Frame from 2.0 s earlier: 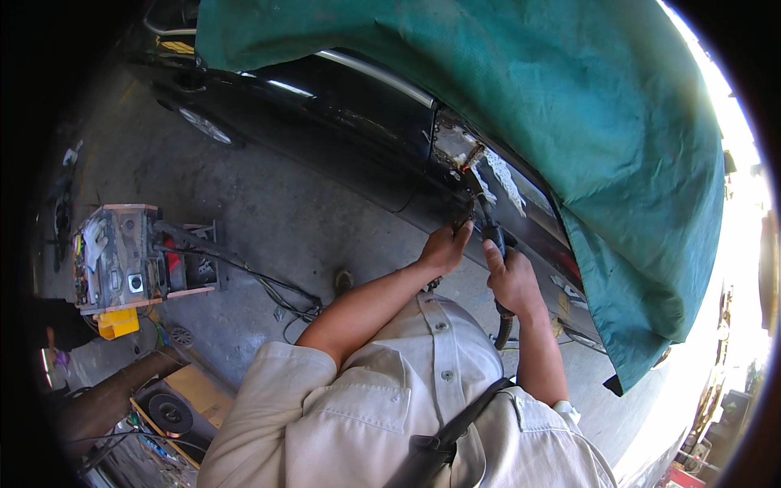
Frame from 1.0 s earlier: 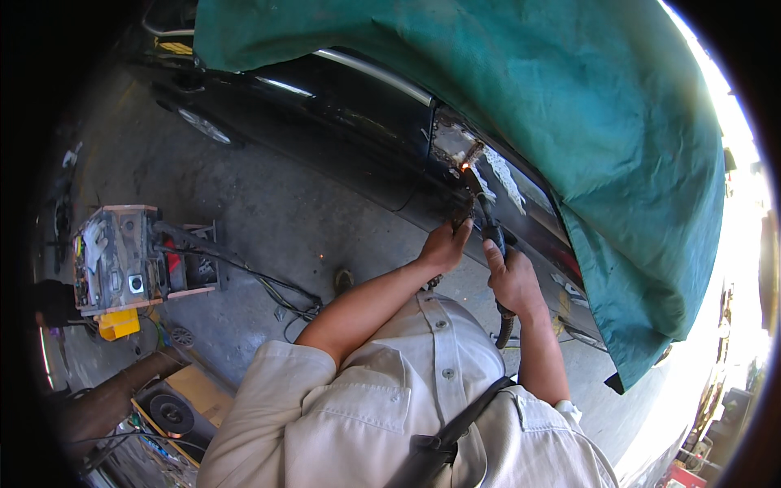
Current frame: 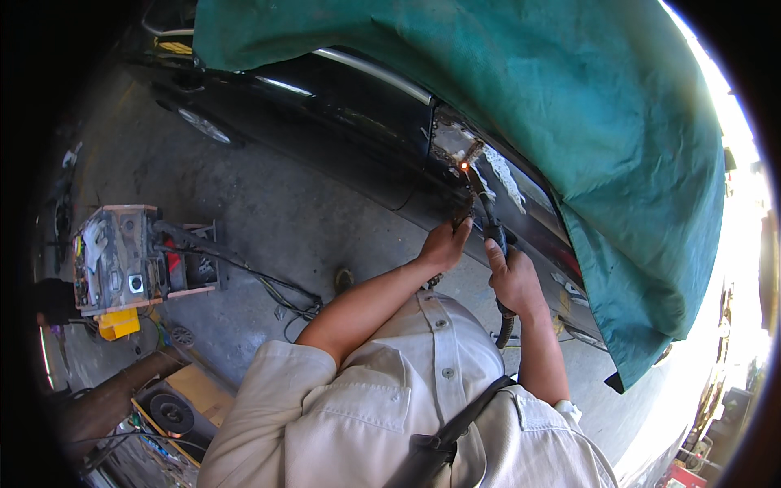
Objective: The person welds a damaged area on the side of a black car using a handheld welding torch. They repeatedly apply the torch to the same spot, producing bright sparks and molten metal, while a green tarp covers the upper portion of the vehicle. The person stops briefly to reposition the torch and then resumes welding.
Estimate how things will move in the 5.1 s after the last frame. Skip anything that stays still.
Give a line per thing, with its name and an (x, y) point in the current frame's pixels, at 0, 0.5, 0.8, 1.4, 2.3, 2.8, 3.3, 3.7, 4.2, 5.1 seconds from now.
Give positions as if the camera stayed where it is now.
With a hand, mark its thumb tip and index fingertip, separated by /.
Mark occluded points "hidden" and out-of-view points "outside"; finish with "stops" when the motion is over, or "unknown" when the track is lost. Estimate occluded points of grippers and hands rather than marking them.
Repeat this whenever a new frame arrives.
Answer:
black handheld welding torch: (493, 223) (491, 222) (492, 222) (491, 223) (488, 226) (487, 224) (484, 233) (475, 230) stops
right hand: (490, 242)/(495, 258) (488, 239)/(493, 259) (489, 240)/(495, 260) (488, 240)/(492, 253) (484, 244)/(492, 262) (483, 241)/(491, 253) (480, 249)/(487, 265) (471, 252)/(484, 265) stops

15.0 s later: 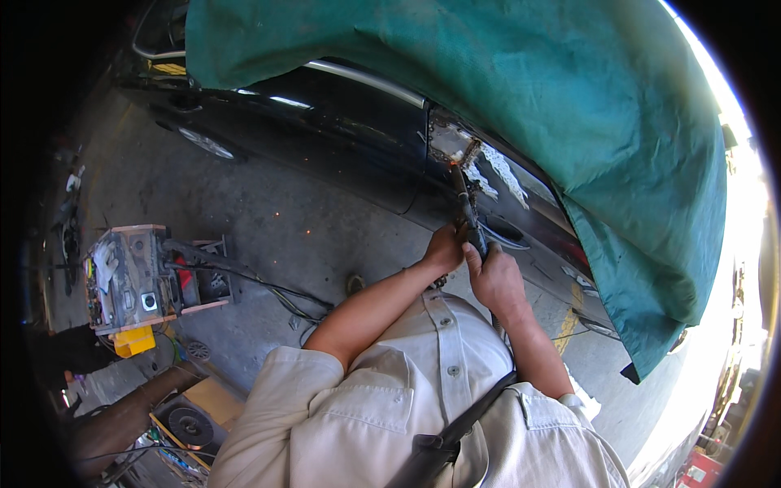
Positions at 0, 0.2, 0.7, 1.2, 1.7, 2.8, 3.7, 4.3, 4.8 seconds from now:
black handheld welding torch: (472, 226) (472, 225) (473, 227) (473, 226) (473, 225) (477, 224) (474, 228) (495, 225) (499, 214)
right hand: (466, 245)/(486, 261) (465, 244)/(487, 260) (466, 247)/(487, 262) (468, 246)/(487, 259) (467, 246)/(486, 259) (470, 245)/(490, 255) (470, 247)/(490, 264) (489, 247)/(500, 255) (495, 231)/(503, 255)

